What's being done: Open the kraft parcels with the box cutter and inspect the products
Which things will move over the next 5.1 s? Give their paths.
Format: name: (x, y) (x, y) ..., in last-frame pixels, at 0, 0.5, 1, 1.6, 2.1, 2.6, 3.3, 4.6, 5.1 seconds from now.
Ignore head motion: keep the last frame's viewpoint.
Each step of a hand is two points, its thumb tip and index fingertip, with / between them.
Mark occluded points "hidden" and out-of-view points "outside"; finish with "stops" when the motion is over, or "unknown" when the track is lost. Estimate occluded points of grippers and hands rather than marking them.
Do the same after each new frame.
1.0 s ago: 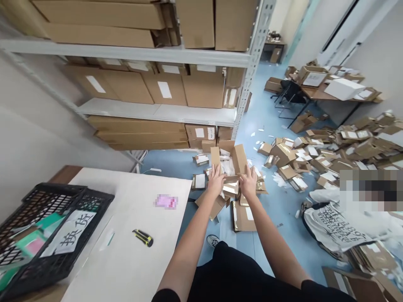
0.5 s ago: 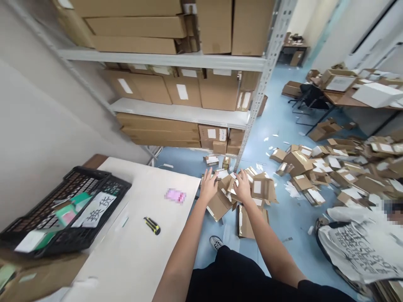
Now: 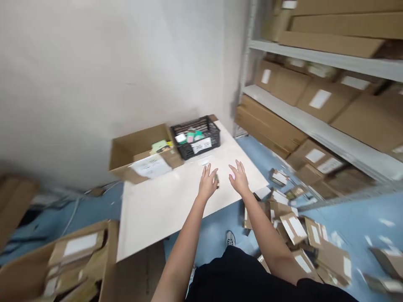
small kraft parcel with white label: hidden outside outside outside outside outside (109, 226) (169, 190) (176, 185)
left hand: (216, 179)/(218, 170) (89, 268)/(81, 255) outside outside outside outside (122, 233)/(119, 223) (180, 201)/(170, 189) (178, 197)/(174, 182)
right hand: (232, 176)/(228, 166) (110, 240)/(95, 235) outside outside outside outside (146, 210)/(140, 207) (184, 187)/(183, 180) (215, 181)/(218, 178)

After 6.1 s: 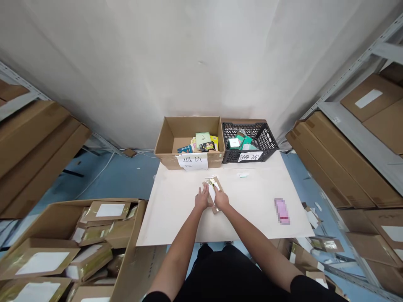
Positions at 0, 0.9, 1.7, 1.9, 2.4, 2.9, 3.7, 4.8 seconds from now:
small kraft parcel with white label: (213, 193) (215, 195) (215, 194) (216, 194) (216, 191) (217, 194) (215, 195) (225, 195)
black and yellow box cutter: (214, 188) (234, 191) (236, 204) (239, 208) (232, 194) (229, 198) (238, 205) (236, 191)
left hand: (212, 208)/(209, 186) (219, 206)/(210, 195) (214, 202)/(216, 193) (214, 201)/(215, 192) (209, 194)/(206, 187) (209, 201)/(217, 189) (217, 202)/(217, 192) (222, 207)/(222, 197)
right hand: (214, 201)/(214, 186) (226, 195)/(234, 187) (233, 194)/(235, 202) (234, 200)/(238, 208) (223, 195)/(231, 196) (222, 200)/(229, 200) (235, 196)/(236, 205) (235, 184)/(235, 188)

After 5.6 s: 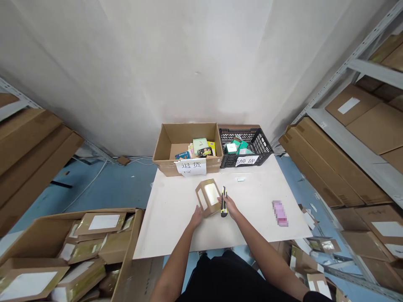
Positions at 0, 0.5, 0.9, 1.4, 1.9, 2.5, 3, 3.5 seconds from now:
small kraft parcel with white label: (208, 197) (207, 199) (206, 200) (208, 198) (218, 197) (217, 196) (218, 193) (224, 198)
black and yellow box cutter: (224, 203) (215, 193) (205, 186) (226, 221) (235, 189) (239, 200) (232, 199) (232, 198)
left hand: (202, 210)/(201, 203) (205, 206)/(201, 191) (206, 206)/(201, 192) (206, 204)/(201, 192) (220, 211)/(215, 199) (217, 203)/(216, 195) (212, 196)/(207, 190) (216, 206)/(224, 193)
right hand: (222, 195)/(220, 199) (211, 193)/(213, 195) (199, 192)/(203, 189) (221, 218)/(224, 219) (230, 191)/(235, 193) (234, 195)/(239, 203) (225, 196)/(231, 198) (227, 203)/(233, 200)

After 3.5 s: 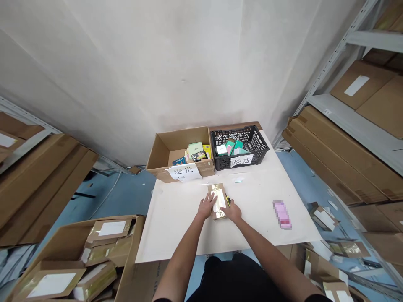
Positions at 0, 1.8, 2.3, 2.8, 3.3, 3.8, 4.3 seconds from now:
small kraft parcel with white label: (219, 201) (211, 206) (210, 209) (212, 209) (201, 209) stops
black and yellow box cutter: (229, 201) (247, 201) (251, 208) stops
left hand: (210, 211)/(218, 197) (211, 210)/(200, 208) (209, 213)/(199, 209) (203, 211)/(205, 214) (185, 210)/(188, 205) (194, 222)/(198, 222) (197, 232)/(197, 229)
right hand: (222, 206)/(229, 203) (243, 203)/(246, 197) (216, 209)/(218, 201) unknown

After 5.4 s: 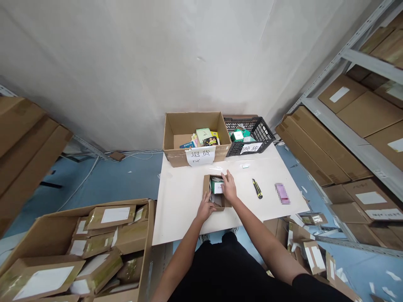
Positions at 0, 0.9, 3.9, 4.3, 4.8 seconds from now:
small kraft parcel with white label: (217, 192) (210, 191) (194, 192) stops
green and white product box: (217, 187) (210, 186) (229, 182) (232, 184) (232, 184)
white cylindrical bottle: hidden hidden (253, 158) (256, 147) (267, 154)
left hand: (215, 209)/(215, 209) (212, 207)/(212, 206) (234, 185)/(226, 168) (264, 156)/(246, 132) (279, 149)/(254, 124)
right hand: (223, 185)/(221, 174) (212, 185)/(210, 176) (252, 152)/(257, 147) (259, 150)/(258, 141) (270, 167)/(266, 139)

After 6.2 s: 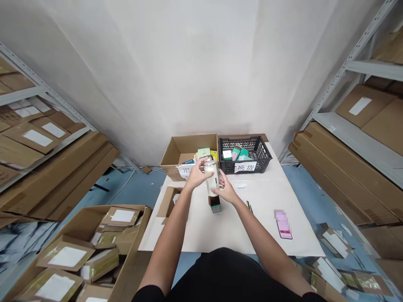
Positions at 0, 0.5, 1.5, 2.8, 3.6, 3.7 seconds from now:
green and white product box: (215, 203) (217, 205) (214, 204) (216, 200) (246, 142) (250, 138)
white cylindrical bottle: (212, 177) (213, 192) hidden hidden hidden hidden
left hand: (213, 172)/(208, 159) (212, 193)/(208, 181) (212, 202)/(213, 195) (214, 202)/(211, 197) (244, 144)/(242, 139) (248, 141)/(246, 135)
right hand: (213, 190)/(220, 169) (218, 200)/(220, 204) (218, 206)/(218, 200) unknown

